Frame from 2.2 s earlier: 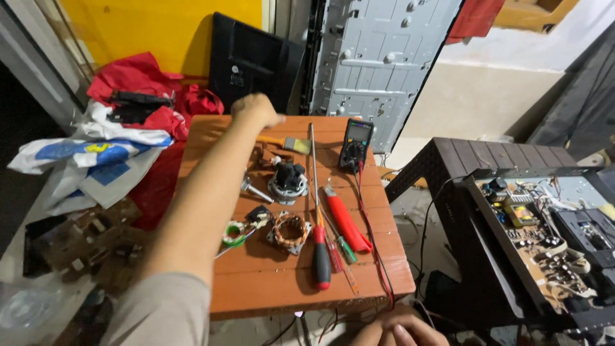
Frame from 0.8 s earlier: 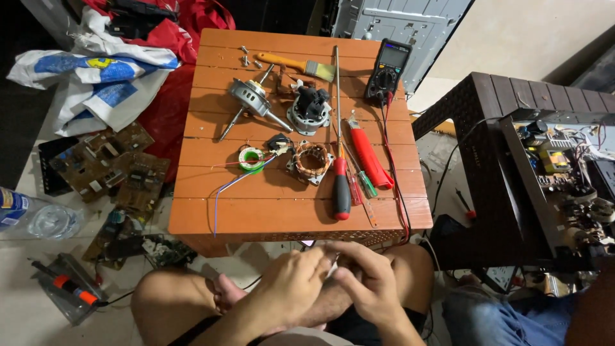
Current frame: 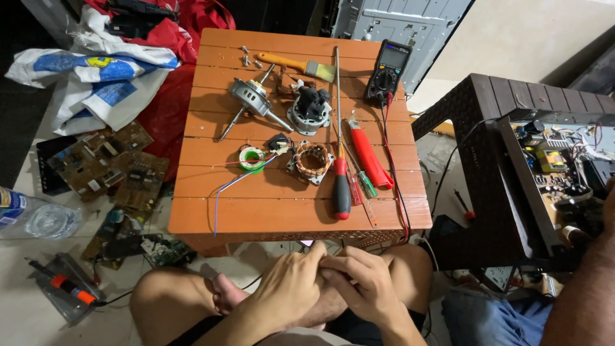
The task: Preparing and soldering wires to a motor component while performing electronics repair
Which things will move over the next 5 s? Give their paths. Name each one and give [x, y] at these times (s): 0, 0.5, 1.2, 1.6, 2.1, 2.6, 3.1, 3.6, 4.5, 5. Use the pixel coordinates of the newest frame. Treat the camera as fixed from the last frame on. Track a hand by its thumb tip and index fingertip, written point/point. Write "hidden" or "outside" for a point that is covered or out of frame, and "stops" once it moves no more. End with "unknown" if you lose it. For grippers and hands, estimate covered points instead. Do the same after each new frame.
thin copper wire strand: [339, 258] [341, 256] [345, 242] [343, 242] hidden hidden hidden hidden hidden hidden
left hand: [320, 272]/[319, 262] [338, 265]/[337, 261] [288, 190]/[285, 194] [294, 186]/[290, 191] [300, 177]/[297, 183] [301, 175]/[296, 179] [303, 174]/[295, 179] [298, 183]/[291, 182] [294, 184]/[292, 182] [318, 178]/[314, 171]
right hand: [327, 276]/[325, 265] [351, 256]/[350, 259] [353, 242]/[349, 243] [350, 243]/[347, 245] [344, 195]/[339, 188] [309, 158]/[309, 158] [310, 164]/[310, 166] [316, 142]/[317, 146] [420, 109]/[413, 113] [475, 169]/[487, 139]

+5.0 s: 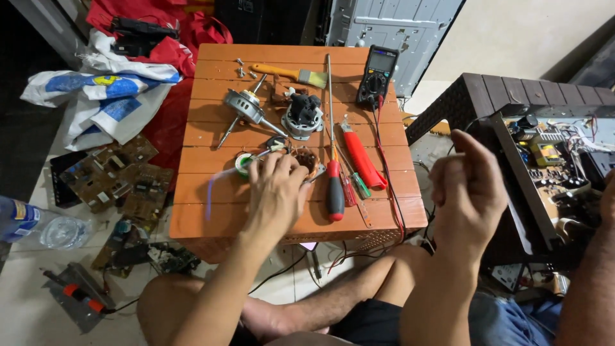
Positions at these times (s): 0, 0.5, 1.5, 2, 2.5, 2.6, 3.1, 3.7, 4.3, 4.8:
copper-wound motor stator with lead wires: [305, 162] [292, 168] [290, 172] [294, 167] [296, 167] [296, 167] [295, 165] [296, 166] stops
left hand: [307, 181]/[304, 175] [335, 213]/[337, 193] [293, 172]/[293, 165] [300, 181]/[297, 169] [300, 181]/[298, 174] [300, 181]/[298, 174] [294, 169]/[293, 175] [304, 174]/[299, 175] [300, 180]/[297, 177] [292, 176]/[291, 180]
right hand: [452, 163]/[461, 133] [359, 203]/[363, 160] [333, 181]/[330, 179] [323, 185]/[326, 183] [320, 187]/[323, 183] [318, 186]/[321, 181] [311, 181]/[317, 183] [331, 176]/[335, 175] [321, 176]/[325, 176] [314, 178]/[317, 177]

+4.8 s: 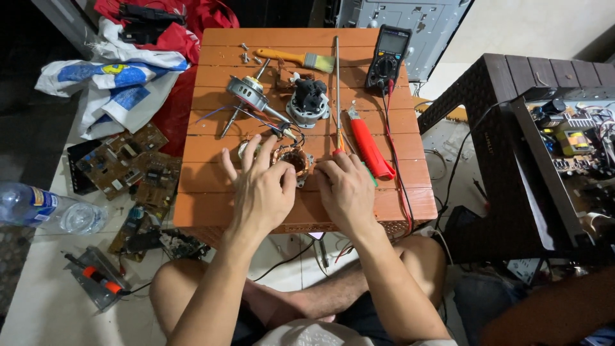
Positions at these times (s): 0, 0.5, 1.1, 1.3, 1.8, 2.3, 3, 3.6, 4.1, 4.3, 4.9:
left hand: [292, 170]/[292, 173] [299, 164]/[299, 168] [306, 160]/[307, 163] [301, 169]/[311, 164] [309, 164]/[308, 167] [308, 165]/[308, 164] [311, 166]/[309, 166] [307, 171]/[309, 169] [307, 167]/[303, 163] [308, 169]/[304, 169] [301, 166]/[302, 175]
right hand: [316, 172]/[318, 172] [313, 171]/[316, 171] [315, 169]/[321, 168] [316, 168]/[320, 167] [317, 166]/[322, 165] [318, 166]/[322, 164] [321, 170]/[323, 168] [321, 178]/[325, 175] [321, 179]/[325, 178] [320, 170]/[324, 169] [355, 181]/[358, 187]

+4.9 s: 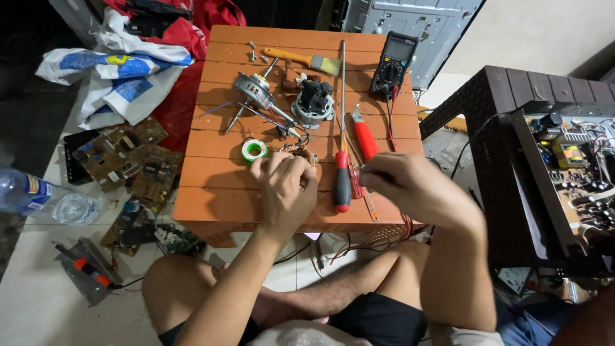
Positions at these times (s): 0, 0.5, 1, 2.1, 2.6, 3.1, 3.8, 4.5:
copper-wound motor stator with lead wires: [302, 158] [300, 160] [299, 162] [297, 170] [300, 168] [301, 168] [304, 164] [304, 162]
left hand: [312, 165]/[313, 174] [318, 168]/[307, 170] [318, 176]/[304, 172] [302, 164]/[283, 158] [286, 161]/[277, 160] [293, 164]/[283, 159] [291, 157]/[287, 158] [288, 148]/[286, 151]
right hand: [368, 181]/[370, 188] [317, 148]/[318, 141] [303, 151]/[299, 144] [303, 159]/[305, 160] [306, 158]/[307, 156] [306, 159]/[307, 160] [332, 147]/[329, 141] [338, 148]/[334, 143]

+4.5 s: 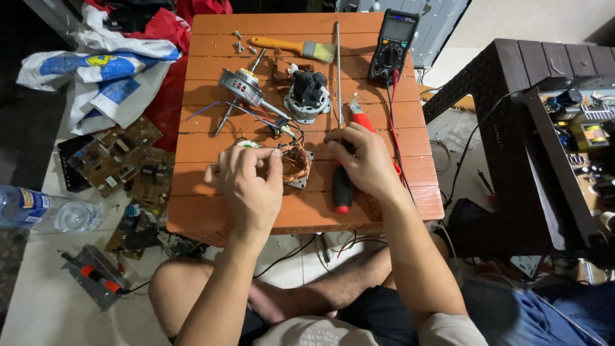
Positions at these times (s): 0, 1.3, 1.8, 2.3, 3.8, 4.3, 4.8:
copper-wound motor stator with lead wires: [293, 165] [291, 167] [291, 167] [284, 167] [278, 152] [276, 145] [288, 152]
long screwdriver with red and black handle: [341, 170] [341, 170] [341, 170] [341, 170] [341, 170] [341, 170] [317, 147]
thin copper wire strand: [312, 144] [313, 146] [315, 146] [311, 149] [309, 163] [309, 162] hidden
left hand: [275, 151]/[273, 155] [282, 154]/[278, 161] [283, 160]/[280, 165] [283, 167]/[277, 170] [280, 152]/[276, 151] [280, 151]/[273, 145] [290, 155]/[286, 157]
right hand: [330, 147]/[326, 141] [327, 150]/[323, 144] [328, 150]/[324, 144] [327, 150]/[321, 144] [325, 143]/[319, 141] [324, 143]/[319, 138] [315, 149]/[311, 143]

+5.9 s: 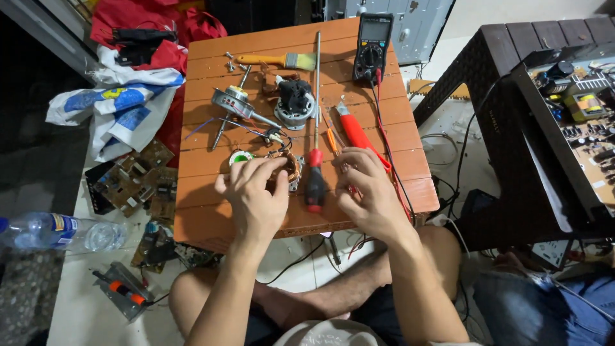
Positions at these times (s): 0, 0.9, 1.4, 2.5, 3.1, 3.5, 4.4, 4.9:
thin copper wire strand: hidden [319, 185] [308, 181] hidden [245, 147] [255, 144] [264, 153] [267, 156]
left hand: [283, 171]/[287, 162] [292, 172]/[291, 173] [292, 171]/[290, 174] [292, 171]/[287, 175] [257, 155]/[262, 153] [246, 154]/[249, 152] [255, 157]/[255, 153] [257, 156]/[258, 155]
right hand: [341, 189]/[341, 192] [365, 194]/[367, 200] [342, 183]/[342, 189] [237, 138]/[236, 149] [240, 137]/[242, 141] [261, 135]/[269, 130] [270, 152]/[274, 149] [280, 154]/[282, 152]

